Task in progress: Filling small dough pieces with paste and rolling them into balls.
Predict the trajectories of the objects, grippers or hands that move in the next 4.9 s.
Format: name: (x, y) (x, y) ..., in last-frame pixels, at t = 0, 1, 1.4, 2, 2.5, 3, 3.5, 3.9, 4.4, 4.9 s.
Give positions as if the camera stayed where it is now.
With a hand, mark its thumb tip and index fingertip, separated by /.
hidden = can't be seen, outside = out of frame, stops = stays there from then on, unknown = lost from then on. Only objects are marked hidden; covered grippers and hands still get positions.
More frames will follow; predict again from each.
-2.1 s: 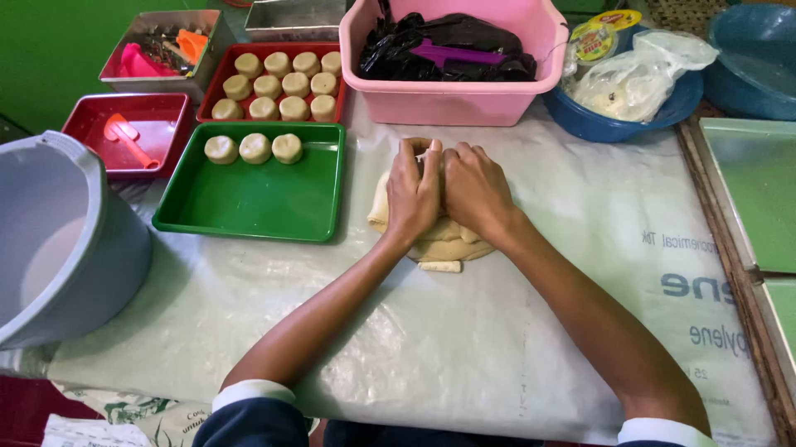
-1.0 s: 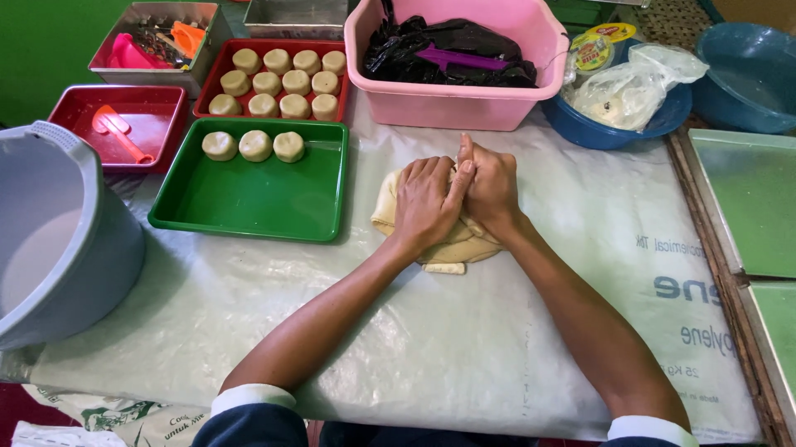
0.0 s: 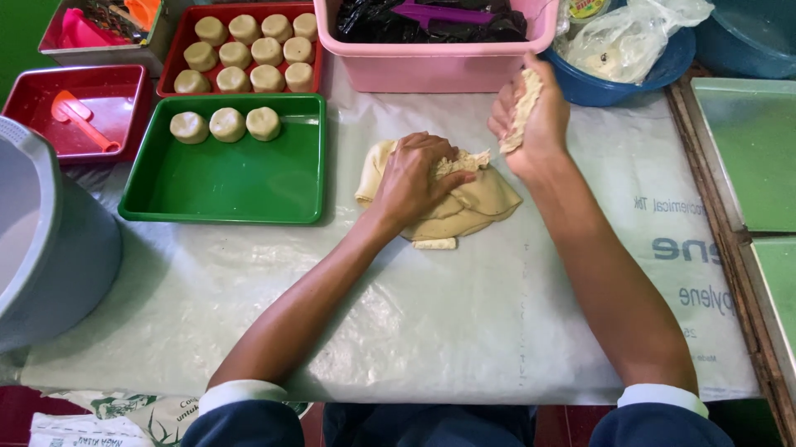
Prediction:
small piece of pale dough: (522, 109) (537, 108) (534, 110) (532, 110) (517, 120) (515, 119) (507, 122) (511, 120) (505, 122) (503, 122)
left hand: (475, 179)/(452, 159) (479, 176)/(462, 153) (486, 179)/(479, 162) (490, 178)/(481, 173) (490, 183)/(476, 131) (450, 174)/(451, 164) (457, 176)/(464, 165) (455, 188)/(436, 122) (443, 181)/(448, 150) (446, 180)/(454, 156)
right hand: (528, 57)/(528, 95) (548, 50)/(543, 97) (543, 53)/(543, 99) (540, 54)/(540, 99) (522, 67)/(525, 105) (517, 66)/(522, 105) (510, 69)/(514, 108) (513, 69)/(518, 107) (507, 71)/(511, 107) (502, 71)/(506, 107)

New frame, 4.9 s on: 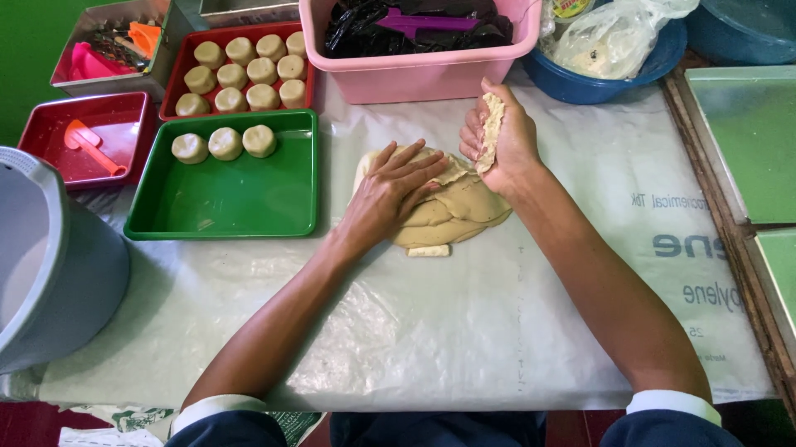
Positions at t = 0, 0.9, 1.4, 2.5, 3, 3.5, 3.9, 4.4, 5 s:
small piece of pale dough: (491, 130) (384, 143) (381, 151) (384, 159) (386, 158) (390, 159) (391, 160) hidden hidden
large lump of pale dough: (433, 199) (416, 201) (416, 201) (427, 201) (429, 198) (432, 198) (426, 197) (423, 189) (425, 187)
left hand: (439, 190)/(446, 166) (362, 113)/(403, 93) (395, 127)/(408, 117) (412, 142)/(401, 171) (414, 142)/(405, 171) (418, 145)/(410, 173) (419, 146)/(411, 174) (480, 209)/(463, 199) (491, 212)/(468, 183)
right hand: (488, 81)/(493, 116) (399, 146)/(382, 123) (438, 139)/(433, 129) (458, 208)/(455, 186) (481, 199)/(471, 183) (464, 193)/(469, 188) (464, 181)/(462, 177) (488, 198)/(481, 167) (476, 190)/(468, 175)

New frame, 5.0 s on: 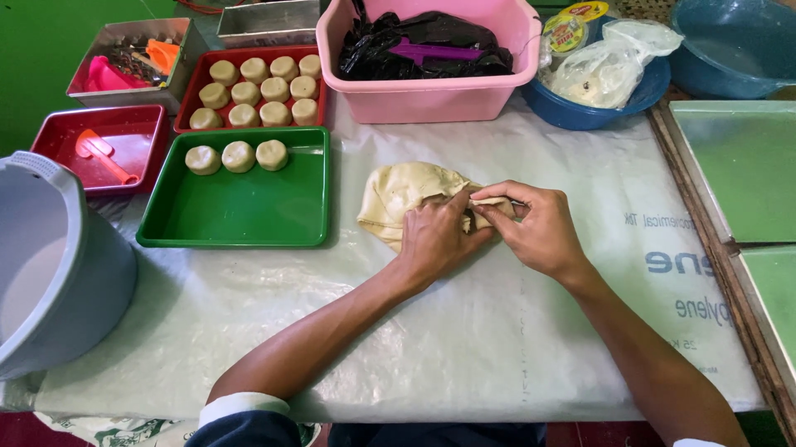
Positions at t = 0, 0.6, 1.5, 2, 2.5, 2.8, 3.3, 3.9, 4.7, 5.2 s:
small piece of pale dough: hidden hidden (439, 190) (428, 178) (404, 185) (407, 183) (430, 180) (429, 186) (454, 212) (467, 209)
left hand: (491, 232)/(468, 205) (471, 219)/(467, 210) (455, 169)/(452, 162) (447, 179)/(453, 153) (428, 170)/(414, 206) (428, 165)/(421, 197) (455, 169)/(471, 174) (460, 168)/(434, 216) (459, 231)/(444, 212) (471, 231)/(457, 233)
right hand: (479, 211)/(472, 197) (486, 199)/(486, 180) (472, 217)/(474, 168) (464, 210)/(487, 153) (473, 207)/(470, 183) (473, 205)/(470, 192) (475, 204)/(469, 199) (477, 201)/(470, 199) (460, 222)/(458, 204) (478, 211)/(475, 198)

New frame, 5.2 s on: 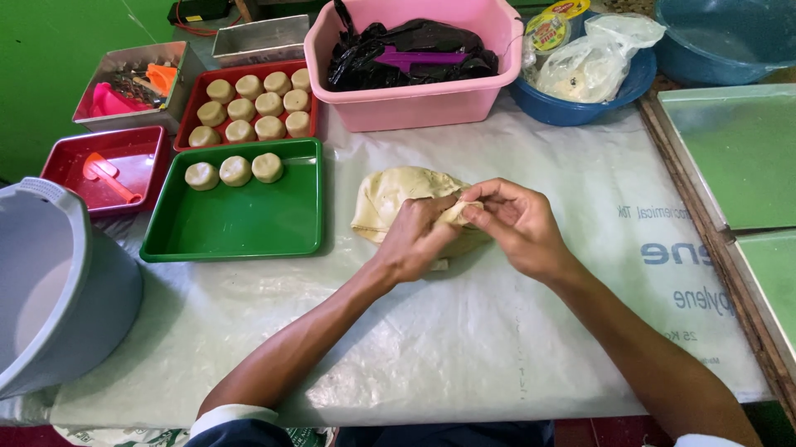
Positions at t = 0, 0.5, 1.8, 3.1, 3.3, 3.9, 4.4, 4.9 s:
small piece of pale dough: (456, 212) (461, 202) (400, 171) (500, 174) (484, 178) (383, 219) (395, 218) (381, 210)
large lump of pale dough: (423, 209) (423, 209) (419, 219) (410, 230) stops
left hand: (461, 233)/(449, 236) (459, 198)/(452, 229) (430, 167)/(418, 148) (368, 171)/(437, 190) (358, 173)/(413, 175) (370, 184)/(396, 167) (383, 175)/(410, 223) (367, 170)/(394, 207)
right hand: (467, 213)/(464, 200) (460, 216)/(459, 188) (441, 222)/(445, 220) (474, 139)/(473, 180) (457, 146)/(461, 192) (376, 217)/(364, 192) (395, 199)/(382, 179) (429, 166)/(416, 150)

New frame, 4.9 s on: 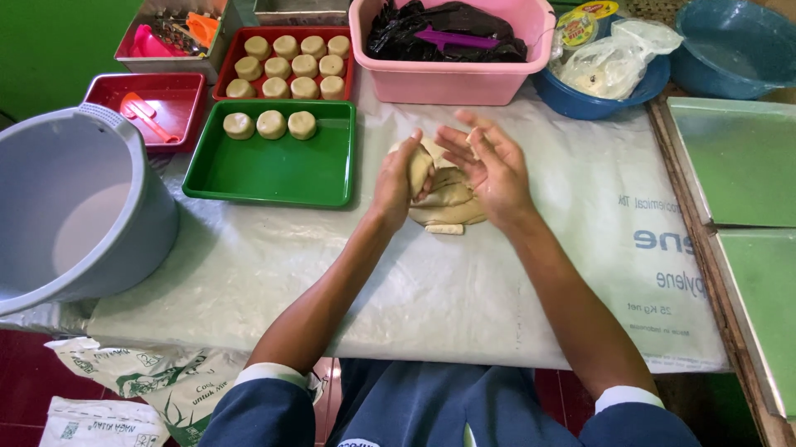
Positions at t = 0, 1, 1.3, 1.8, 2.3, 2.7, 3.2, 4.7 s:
left hand: (413, 127)/(431, 168) (422, 137)/(439, 163) (423, 139)/(438, 161) (424, 143)/(438, 163) (424, 143)/(438, 163) (426, 147)/(438, 165) (410, 133)/(443, 162) (450, 163)/(446, 145)
right hand: (476, 129)/(462, 114) (490, 174)/(475, 168) (490, 178)/(485, 167) (476, 194)/(484, 178) (476, 191)/(478, 165) (473, 190)/(468, 186) (462, 196)/(464, 180) (476, 186)/(478, 180)

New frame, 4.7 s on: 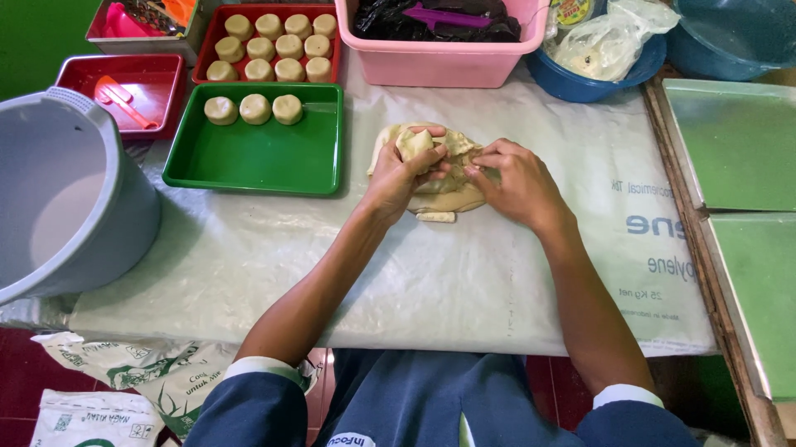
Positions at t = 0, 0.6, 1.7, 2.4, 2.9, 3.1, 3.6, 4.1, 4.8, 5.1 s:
small piece of pale dough: (415, 147) (419, 160) (461, 168) (449, 166) (447, 174) (449, 172) (449, 170) (434, 175) (438, 177) (524, 173)
left hand: (443, 150)/(439, 132) (437, 137)/(438, 167) (459, 144)/(473, 174) (449, 143)/(458, 163) (474, 164)/(469, 172) (469, 171)/(471, 170) (484, 174)/(473, 177) (445, 141)/(448, 164) (421, 135)/(477, 156) (439, 139)/(499, 171)
right hand: (471, 174)/(472, 168) (461, 153)/(463, 150) (447, 168)/(446, 146) (436, 188)/(444, 151) (440, 198)/(442, 138) (442, 192)/(440, 148) (449, 192)/(450, 130) (447, 186)/(459, 126) (429, 186)/(433, 159) (526, 131)/(503, 159)

